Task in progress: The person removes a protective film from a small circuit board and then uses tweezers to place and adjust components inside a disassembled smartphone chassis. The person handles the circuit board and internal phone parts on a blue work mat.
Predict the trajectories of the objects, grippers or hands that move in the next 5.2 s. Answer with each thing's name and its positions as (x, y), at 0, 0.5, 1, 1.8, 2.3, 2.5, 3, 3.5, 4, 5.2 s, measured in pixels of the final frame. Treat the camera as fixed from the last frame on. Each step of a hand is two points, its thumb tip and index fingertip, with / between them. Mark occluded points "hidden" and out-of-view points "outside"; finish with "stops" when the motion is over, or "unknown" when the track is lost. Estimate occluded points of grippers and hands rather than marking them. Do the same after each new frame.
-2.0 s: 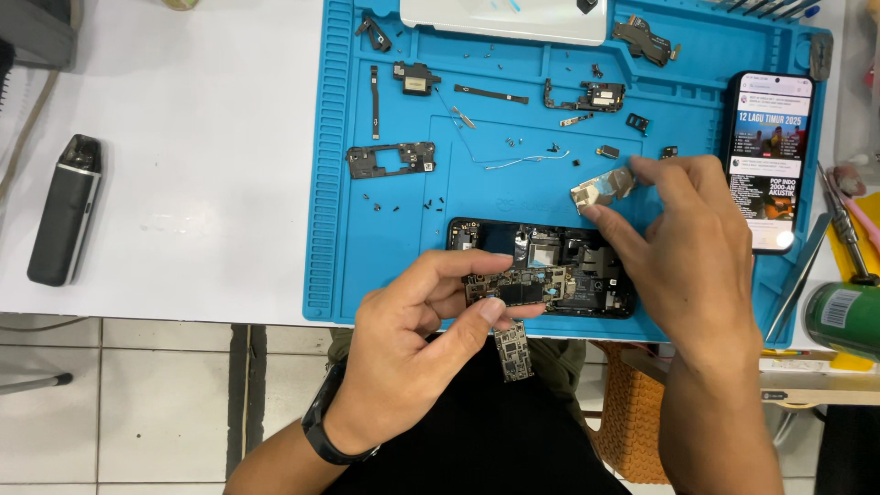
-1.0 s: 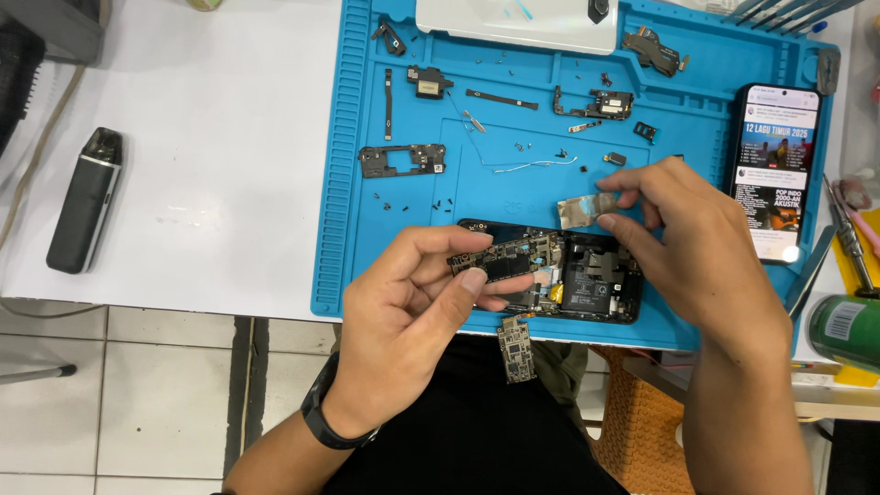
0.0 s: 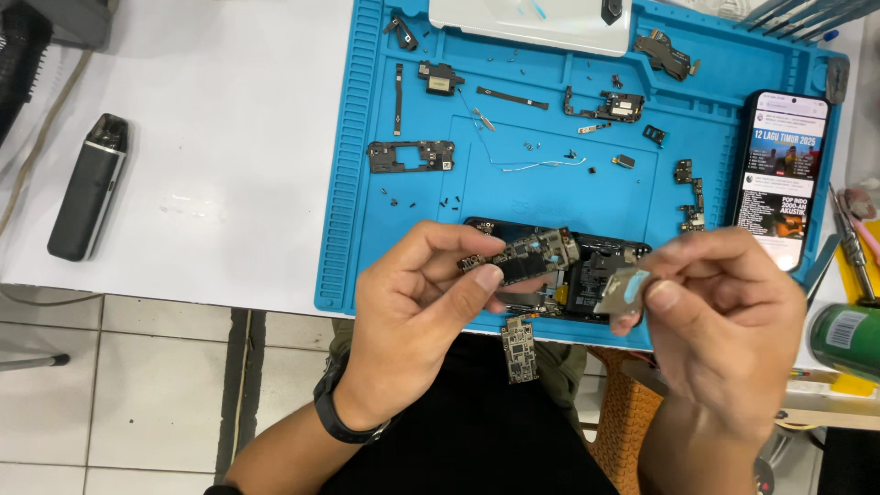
narrow phone motherboard with black chips: (525, 257) (516, 267) (539, 262) (538, 261) (531, 263) (532, 265) (522, 273) (541, 300) (551, 299) (532, 306)
silver shield plate with blue thermal paste: (623, 292) (572, 301) (551, 277) (549, 273) (540, 275) (540, 276) (537, 287) (555, 312) (566, 315) (547, 310)
left hand: (495, 275)/(494, 246) (522, 293)/(511, 230) (522, 287)/(527, 238) (538, 294)/(535, 221) (532, 280)/(536, 224) (532, 282)/(539, 232) (513, 283)/(520, 256) (525, 305)/(538, 290) (542, 315)/(548, 277) (527, 315)/(529, 274)
right hand: (652, 289)/(667, 259) (594, 315)/(595, 298) (575, 292)/(589, 285) (575, 285)/(587, 275) (563, 286)/(574, 279) (559, 288)/(573, 279) (552, 317)/(573, 277) (575, 325)/(592, 306) (587, 320)/(607, 304) (559, 339)/(589, 299)

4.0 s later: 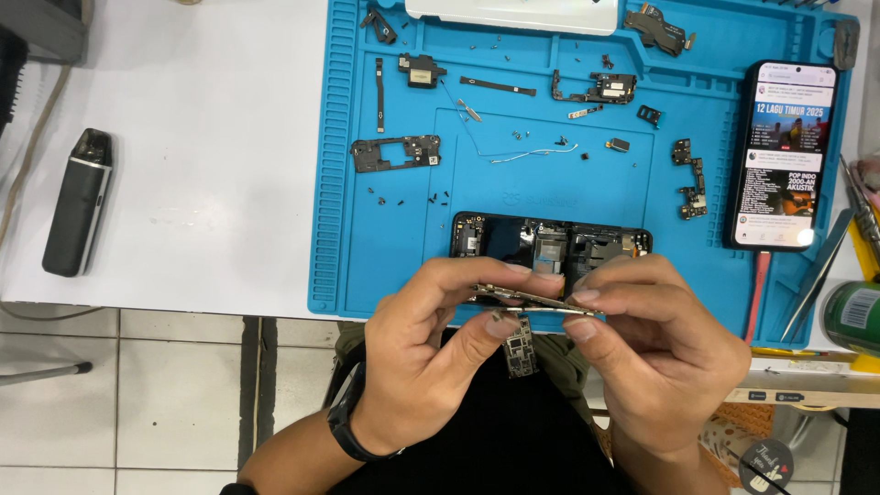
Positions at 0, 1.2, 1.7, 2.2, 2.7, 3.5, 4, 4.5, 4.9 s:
narrow phone motherboard with black chips: (525, 296) (512, 302) (535, 322) (532, 308) (516, 292) (496, 311) (477, 308) (464, 318) (466, 306)
silver shield plate with blue thermal paste: (547, 311) (531, 305) (555, 323) (551, 309) (542, 297) (558, 322) (558, 316) (558, 334) (564, 338)
left hand: (515, 314)/(523, 273) (507, 311)/(510, 269) (538, 355)/(534, 285) (543, 335)/(537, 261) (507, 300)/(492, 208) (545, 334)/(535, 319) (533, 317)/(518, 314) (536, 336)/(515, 322) (535, 321)/(516, 314)
right hand: (573, 313)/(593, 296) (547, 334)/(576, 291) (579, 351)/(598, 308) (568, 342)/(584, 293) (565, 322)/(577, 282) (597, 334)/(576, 303) (556, 320)/(578, 304) (570, 341)/(580, 325) (630, 342)/(570, 320)

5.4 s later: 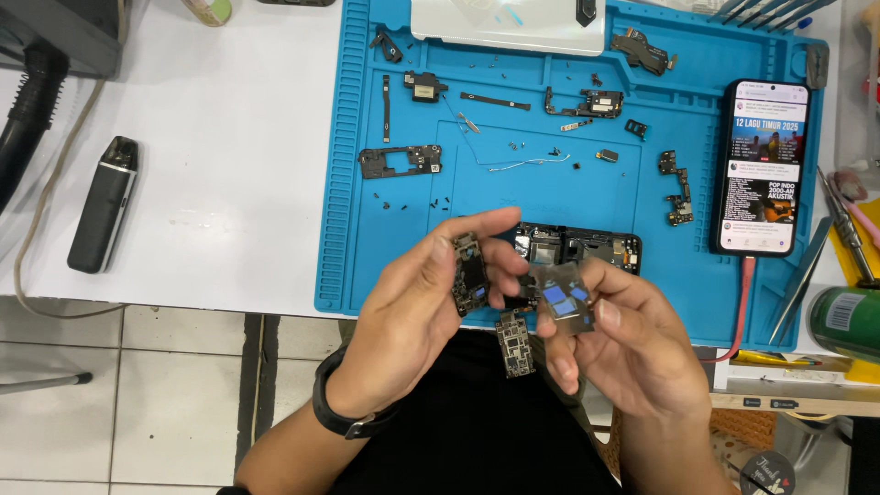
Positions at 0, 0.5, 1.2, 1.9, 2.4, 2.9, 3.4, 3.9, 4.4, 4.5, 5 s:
narrow phone motherboard with black chips: (469, 272) (470, 266) (493, 284) (505, 298) (507, 289) (492, 280) (504, 285) (540, 290) (543, 305) (539, 320) (539, 325)
silver shield plate with blue thermal paste: (565, 298) (566, 280) (565, 284) (514, 304) (514, 292) (503, 285) (517, 291) (549, 298) (554, 311) (547, 324) (547, 327)
left hand: (445, 240)/(512, 216) (435, 237)/(495, 209) (469, 289)/(520, 226) (498, 332)/(531, 253) (500, 318)/(536, 239) (481, 274)/(505, 219) (488, 279)/(517, 226) (532, 304)/(518, 294) (529, 325)/(529, 270) (525, 321)/(531, 299) (521, 321)/(518, 310)
right hand: (598, 308)/(574, 309) (597, 299)/(568, 289) (584, 321)/(572, 293) (512, 334)/(533, 303) (514, 309)/(531, 292) (515, 313)/(552, 276) (523, 323)/(538, 279) (556, 319)/(582, 289) (563, 323)/(591, 299) (550, 339)/(581, 310) (565, 342)/(583, 314)

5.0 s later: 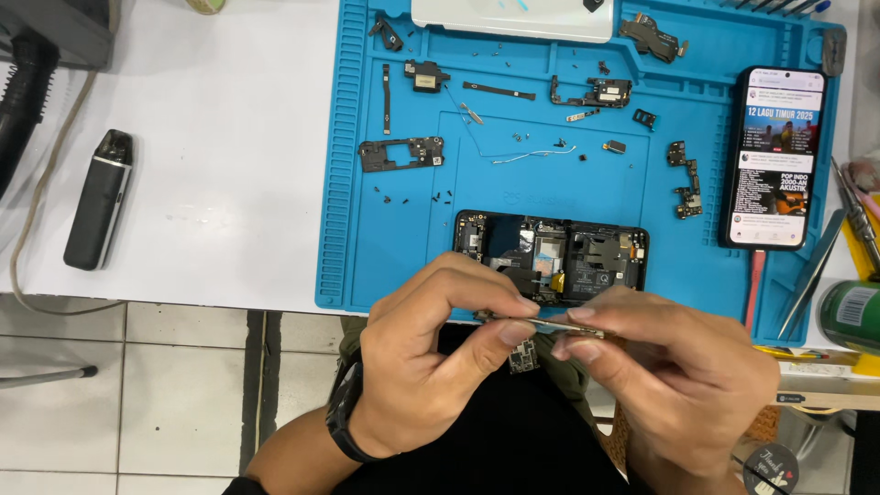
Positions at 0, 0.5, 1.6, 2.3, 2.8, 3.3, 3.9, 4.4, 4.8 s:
narrow phone motherboard with black chips: (542, 323) (555, 302) (578, 306) (601, 334) (598, 340) (587, 315) (569, 360) (562, 362) (564, 368)
silver shield plate with blue thermal paste: (550, 326) (550, 305) (572, 309) (591, 337) (588, 340) (581, 319) (575, 354) (566, 354) (567, 361)
left hand: (523, 321)/(521, 309) (533, 307)/(521, 291) (538, 312)/(532, 285) (544, 346)/(533, 300) (533, 334)/(531, 324) (552, 344)/(574, 347) (548, 383)/(545, 366) (549, 385)/(549, 366) (519, 384)/(535, 365)
right hand: (568, 341)/(587, 312) (583, 321)/(612, 278) (597, 313)/(605, 320) (620, 340)/(616, 317) (605, 339)/(605, 318) (611, 317)/(589, 327) (576, 383)/(621, 349) (570, 367)/(579, 365) (582, 381)/(609, 365)

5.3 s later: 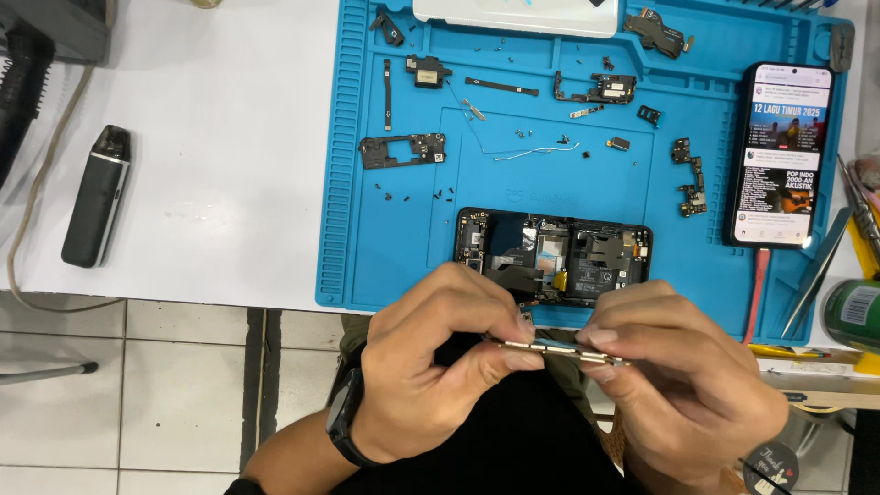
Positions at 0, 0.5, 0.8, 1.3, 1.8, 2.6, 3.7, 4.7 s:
narrow phone motherboard with black chips: (561, 352) (563, 301) (574, 299) (669, 263) (637, 271) (702, 290) (600, 296) (466, 266)
left hand: (532, 352)/(523, 332) (530, 308)/(516, 291) (530, 308)/(524, 288) (433, 274)/(421, 345) (448, 267)/(467, 337) (557, 304)/(558, 279) (590, 296)/(579, 280) (442, 260)/(426, 249)
right hand: (585, 351)/(601, 333) (617, 317)/(633, 285) (616, 293)/(637, 278) (719, 248)/(740, 243) (683, 257)/(700, 231) (750, 279)/(770, 262) (615, 318)/(631, 286) (800, 295)/(815, 276)

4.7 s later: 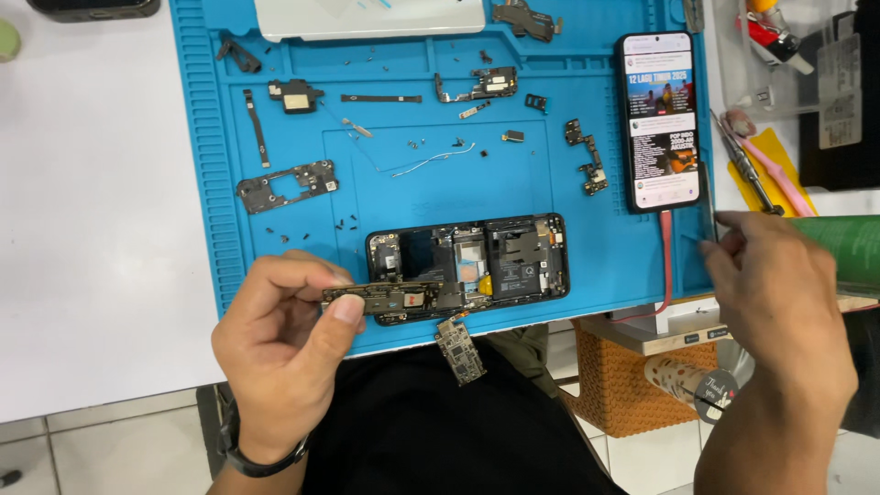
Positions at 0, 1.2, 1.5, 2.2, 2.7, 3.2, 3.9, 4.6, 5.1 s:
narrow phone motherboard with black chips: (381, 297) (388, 286) (388, 287) (384, 286) (384, 286) (412, 297) (490, 258) (474, 263) (470, 266)
metal tweezers: (708, 220) (541, 290) (548, 292) (550, 323) (540, 281) (586, 306) (628, 324) (583, 295) (557, 296)
left hand: (352, 297)/(333, 288) (355, 288)/(338, 277) (353, 288)/(340, 277) (356, 286)/(339, 279) (351, 287)/(337, 276) (396, 295)/(387, 282) (509, 227)/(487, 230) (478, 242)/(464, 242) (476, 237)/(458, 238)
right hand: (706, 245)/(715, 224) (549, 299)/(559, 287) (561, 302)/(567, 293) (584, 337)/(590, 321) (563, 288)/(570, 275) (603, 296)/(603, 290) (602, 307)/(586, 309) (588, 305)/(568, 294) (574, 324)/(577, 301)

